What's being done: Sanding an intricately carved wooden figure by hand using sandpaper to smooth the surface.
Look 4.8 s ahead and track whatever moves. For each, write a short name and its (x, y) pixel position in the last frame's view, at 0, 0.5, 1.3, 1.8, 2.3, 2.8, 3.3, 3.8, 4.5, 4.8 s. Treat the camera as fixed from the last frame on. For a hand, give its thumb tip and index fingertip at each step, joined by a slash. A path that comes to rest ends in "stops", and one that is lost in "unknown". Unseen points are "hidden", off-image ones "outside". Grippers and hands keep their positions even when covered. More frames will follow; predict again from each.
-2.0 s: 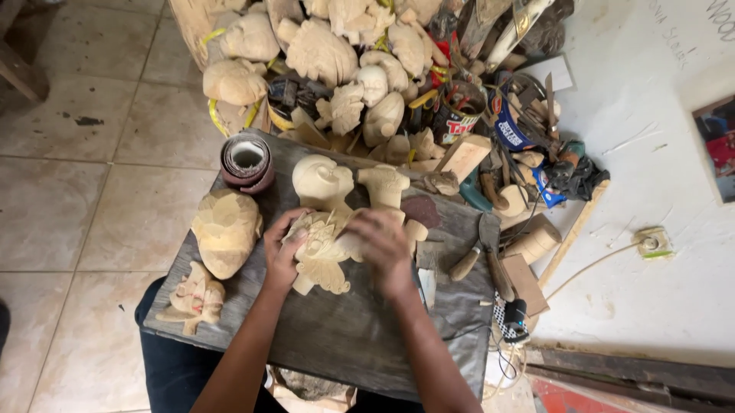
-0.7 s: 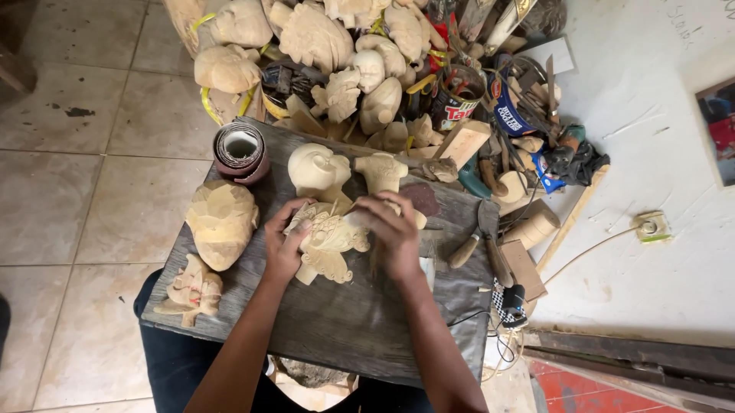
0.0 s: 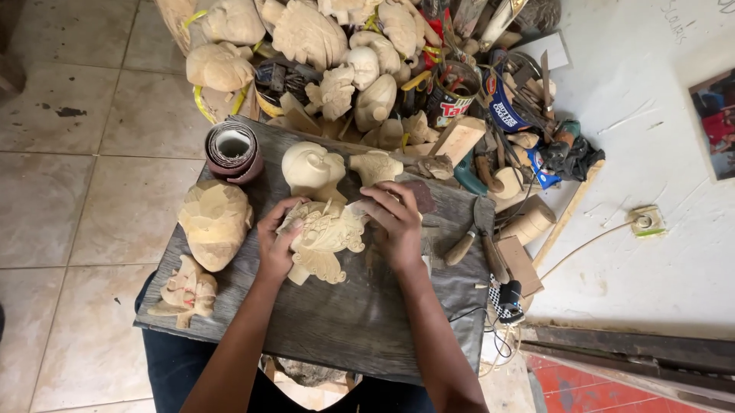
ornate carved wooden figure head: (323, 237) (314, 239) (323, 233) (316, 235) (316, 233) (316, 234) (316, 232) (315, 237) (313, 236) (309, 232)
small folded sandpaper piece: (358, 210) (336, 240) (357, 204) (342, 230) (336, 234) (335, 232) (335, 234) (332, 237) (324, 255) (312, 260)
right hand: (377, 203)/(359, 204) (346, 232)/(331, 235) (375, 202)/(356, 199) (358, 217)/(341, 224) (362, 221)/(342, 227) (345, 230)/(336, 227) (351, 227)/(338, 231) (344, 223)/(331, 226) (340, 247)/(334, 254) (316, 256)/(310, 255)

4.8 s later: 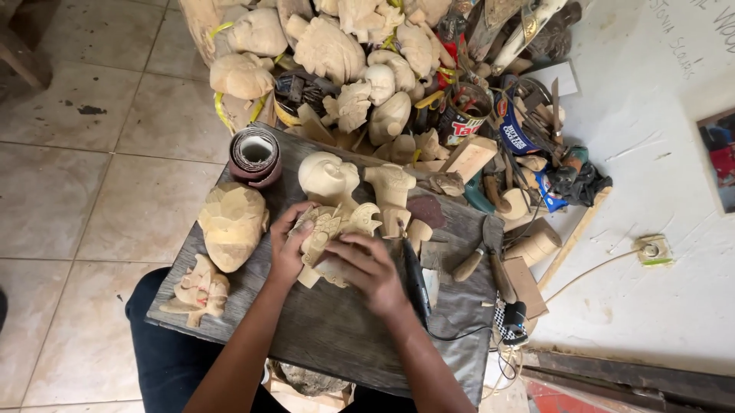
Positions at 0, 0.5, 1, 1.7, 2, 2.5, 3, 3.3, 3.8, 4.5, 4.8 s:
small folded sandpaper piece: (327, 266) (367, 221) (331, 261) (336, 265) (332, 258) (362, 231) (329, 259) (340, 251) (359, 241) (352, 253) (341, 257)
right hand: (331, 263)/(325, 262) (379, 225)/(369, 224) (336, 262)/(330, 258) (337, 263)/(333, 261) (340, 259)/(333, 257) (377, 231)/(364, 230) (335, 259)/(329, 260) (350, 252)/(340, 248) (369, 238)/(361, 239) (358, 249)/(349, 249) (352, 253)/(342, 253)

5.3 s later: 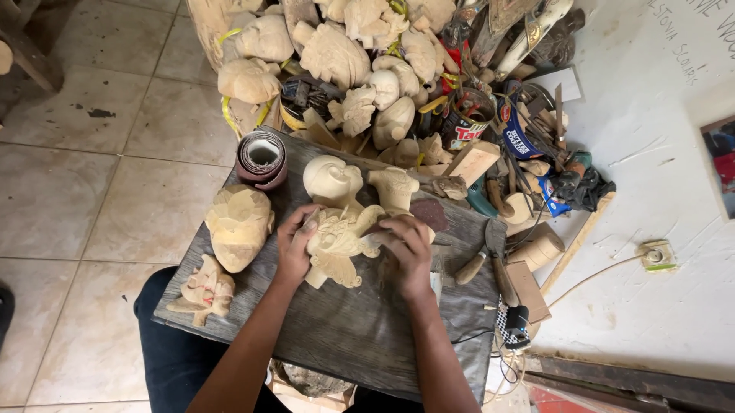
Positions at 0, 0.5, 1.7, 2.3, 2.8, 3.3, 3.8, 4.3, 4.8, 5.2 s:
small folded sandpaper piece: (372, 239) (342, 262) (370, 232) (353, 253) (376, 236) (380, 228) (361, 245) (364, 244) (373, 233) (373, 233)
left hand: (314, 223)/(324, 204) (310, 222)/(320, 203) (316, 226)/(327, 205) (307, 222)/(318, 202) (306, 222)/(316, 201) (328, 234)/(324, 205) (322, 229)/(321, 203) (321, 227)/(320, 201) (333, 234)/(328, 205) (334, 236)/(334, 209)
right hand: (385, 236)/(372, 235) (350, 260)/(342, 259) (383, 228)/(372, 230) (366, 248)/(353, 246) (393, 232)/(379, 233) (405, 227)/(387, 228) (380, 241)/(362, 241) (378, 242)/(365, 241) (386, 230)/(376, 231) (383, 231)/(374, 231)

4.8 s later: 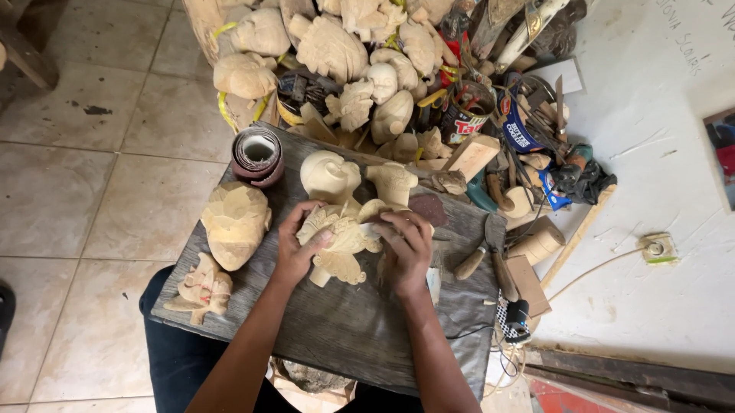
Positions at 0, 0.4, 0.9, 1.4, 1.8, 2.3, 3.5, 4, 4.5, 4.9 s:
small folded sandpaper piece: (371, 231) (371, 230) (353, 253) (356, 250) (360, 247) (346, 258) (338, 270) (364, 237) (346, 259) (334, 268)
right hand: (384, 228)/(374, 228) (381, 228)/(373, 228) (366, 249)/(353, 248) (381, 246)/(362, 245) (376, 243)/(363, 242) (357, 256)/(349, 256) (343, 265)/(336, 265) (377, 232)/(364, 231) (358, 261)/(349, 259) (344, 266)/(335, 265)

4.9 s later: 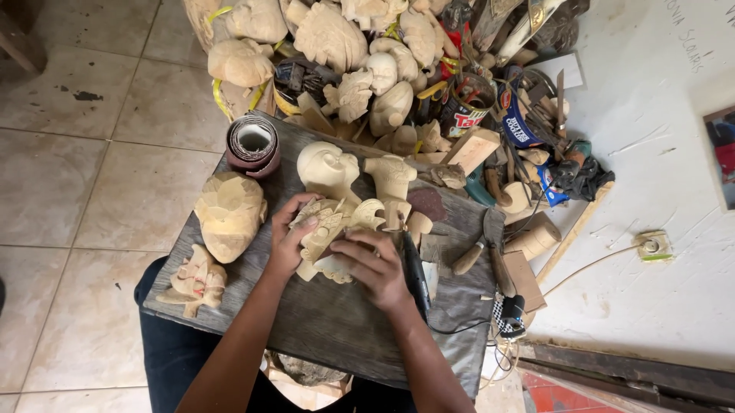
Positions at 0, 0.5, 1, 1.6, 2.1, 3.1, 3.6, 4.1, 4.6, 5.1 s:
small folded sandpaper piece: (330, 263) (366, 232) (347, 250) (369, 232) (349, 255) (338, 258) (355, 241) (340, 254) (335, 259) (350, 243)
right hand: (341, 260)/(331, 259) (384, 226)/(368, 227) (365, 247)/(351, 249) (388, 229)/(373, 228) (364, 245)/(351, 250) (345, 249)/(338, 252) (364, 231)/(358, 236) (348, 250)/(340, 251) (343, 253)/(335, 254) (360, 238)/(353, 235)

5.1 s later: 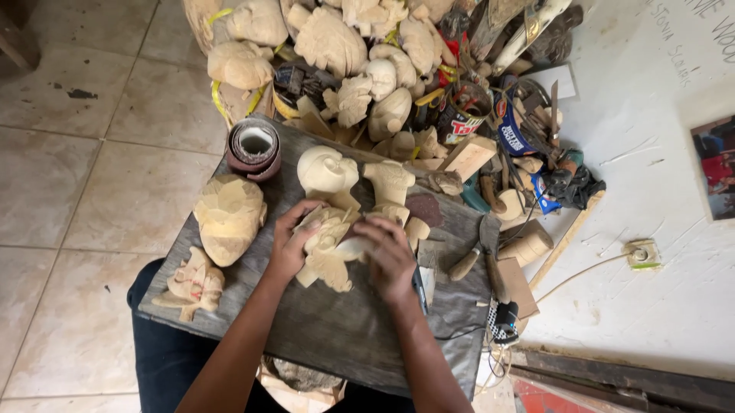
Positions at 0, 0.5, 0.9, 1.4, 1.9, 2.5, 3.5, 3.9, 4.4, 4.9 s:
ornate carved wooden figure head: (326, 244) (328, 241) (329, 240) (335, 245) (335, 244) (341, 243) (347, 246) (342, 247) (336, 232) (333, 230)
small folded sandpaper piece: (350, 247) (332, 268) (332, 271) (396, 227) (387, 227) (392, 225) (372, 225) (367, 219) (357, 230) (351, 238)
left hand: (318, 221)/(327, 202) (315, 221)/(326, 201) (311, 221)/(324, 198) (311, 225)/(326, 202) (318, 235)/(325, 198) (318, 227)/(330, 202) (323, 233)/(354, 240) (302, 263)/(339, 251) (324, 256)/(334, 242) (335, 247)/(328, 241)
right hand: (361, 243)/(354, 240) (339, 265)/(333, 262) (338, 265)/(330, 269) (412, 225)/(403, 225) (400, 226)/(389, 225) (404, 232)/(396, 228) (385, 227)/(376, 222) (380, 226)/(371, 218) (373, 227)/(360, 229) (368, 238)/(355, 233)

